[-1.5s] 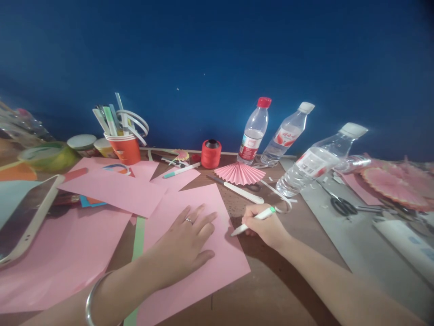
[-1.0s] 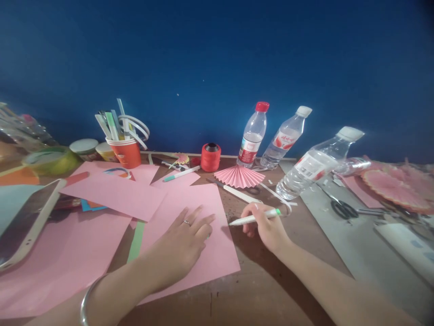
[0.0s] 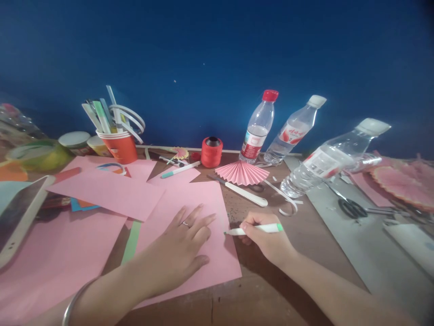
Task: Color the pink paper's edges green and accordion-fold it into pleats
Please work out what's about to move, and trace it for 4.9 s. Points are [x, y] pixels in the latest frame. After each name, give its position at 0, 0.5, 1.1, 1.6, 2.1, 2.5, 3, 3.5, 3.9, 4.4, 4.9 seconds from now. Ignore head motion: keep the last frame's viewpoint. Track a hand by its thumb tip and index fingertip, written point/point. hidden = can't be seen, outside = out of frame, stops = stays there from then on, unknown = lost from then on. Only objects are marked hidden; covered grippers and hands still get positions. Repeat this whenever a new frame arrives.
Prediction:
pink paper sheet with green edges: [184, 235] [185, 232] [185, 232] [184, 232] [184, 232] [184, 232] [185, 251] [181, 277] [192, 278] stops
white marker with green tip and band: [254, 230] [257, 229] [255, 230] [257, 234] [257, 240] [260, 236] [260, 216] [250, 208] [242, 212] [240, 218] [245, 218]
left hand: [207, 256]/[212, 239] [207, 253]/[210, 239] [208, 251]/[209, 237] [208, 251]/[209, 238] [206, 251]/[209, 238] [206, 252]/[209, 238] [209, 277]/[221, 251] [206, 263]/[211, 236] [206, 256]/[216, 232] [206, 259]/[216, 239] [207, 259]/[215, 237]
right hand: [245, 225]/[248, 238] [247, 226]/[252, 237] [245, 226]/[248, 239] [246, 234]/[254, 244] [248, 240]/[255, 250] [251, 236]/[258, 245] [254, 206]/[251, 219] [242, 209]/[243, 209] [235, 213]/[237, 216] [233, 216]/[235, 220] [236, 215]/[238, 221]

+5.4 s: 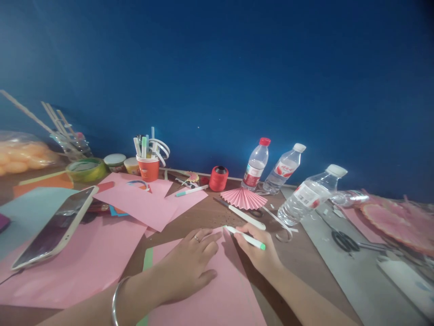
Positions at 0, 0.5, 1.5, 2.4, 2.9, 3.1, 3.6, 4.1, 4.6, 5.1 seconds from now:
pink paper sheet with green edges: [199, 287] [199, 287] [199, 289] [200, 288] [200, 288] [200, 288] [199, 290] [190, 287] stops
right hand: [238, 234]/[239, 239] [239, 233]/[241, 239] [240, 233]/[241, 238] [240, 234]/[242, 240] [240, 232]/[241, 236] [241, 231]/[243, 238] [241, 231]/[244, 237] [245, 229]/[247, 236] stops

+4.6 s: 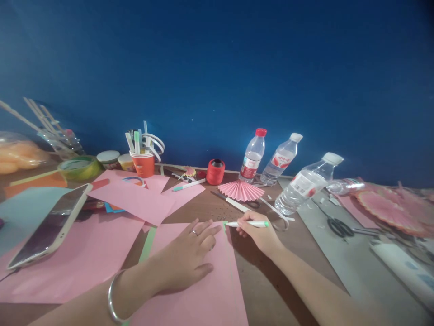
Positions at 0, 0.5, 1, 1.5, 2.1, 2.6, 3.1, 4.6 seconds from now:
left hand: [211, 263]/[224, 238] [210, 263]/[215, 250] [212, 263]/[216, 250] [212, 263]/[218, 246] [212, 263]/[217, 248] [211, 262]/[218, 246] stops

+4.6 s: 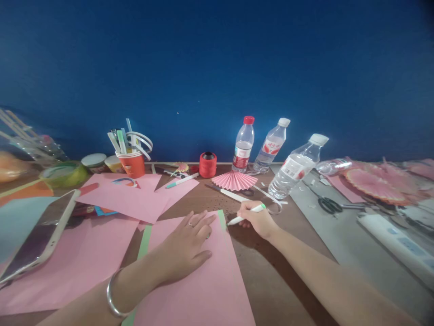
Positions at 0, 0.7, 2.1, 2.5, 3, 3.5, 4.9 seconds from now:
pink paper sheet with green edges: [188, 267] [188, 267] [188, 267] [188, 266] [188, 266] [187, 265] [185, 255]

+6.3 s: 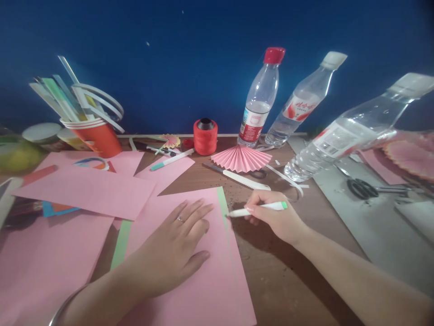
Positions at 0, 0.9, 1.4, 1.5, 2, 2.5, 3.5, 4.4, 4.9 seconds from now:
white marker with green tip and band: [257, 210] [258, 207] [260, 206] [260, 207] [260, 206] [261, 210] [261, 212] [262, 222] [261, 219]
right hand: [249, 211]/[254, 216] [251, 208]/[256, 213] [251, 204]/[256, 209] [251, 204]/[256, 210] [253, 207]/[257, 213] [253, 209]/[258, 214] [255, 213]/[260, 218] [253, 219]/[260, 224] [253, 218]/[260, 223]

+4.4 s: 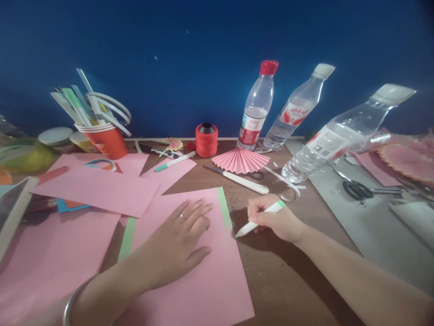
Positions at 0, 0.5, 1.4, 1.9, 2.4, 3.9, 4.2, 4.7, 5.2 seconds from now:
white marker with green tip and band: [260, 220] [258, 217] [258, 213] [260, 203] [254, 210] [255, 216] [256, 218] [256, 217] [255, 214]
left hand: [207, 246]/[209, 233] [208, 246]/[208, 233] [208, 246]/[208, 233] [209, 246]/[209, 233] [206, 237]/[209, 230] stops
right hand: [252, 217]/[258, 222] [251, 216]/[257, 221] [251, 215]/[256, 220] [253, 200]/[249, 201] [241, 212]/[245, 215] [241, 218]/[247, 223] [241, 220]/[247, 224] [241, 218]/[247, 222] [241, 215]/[248, 220]

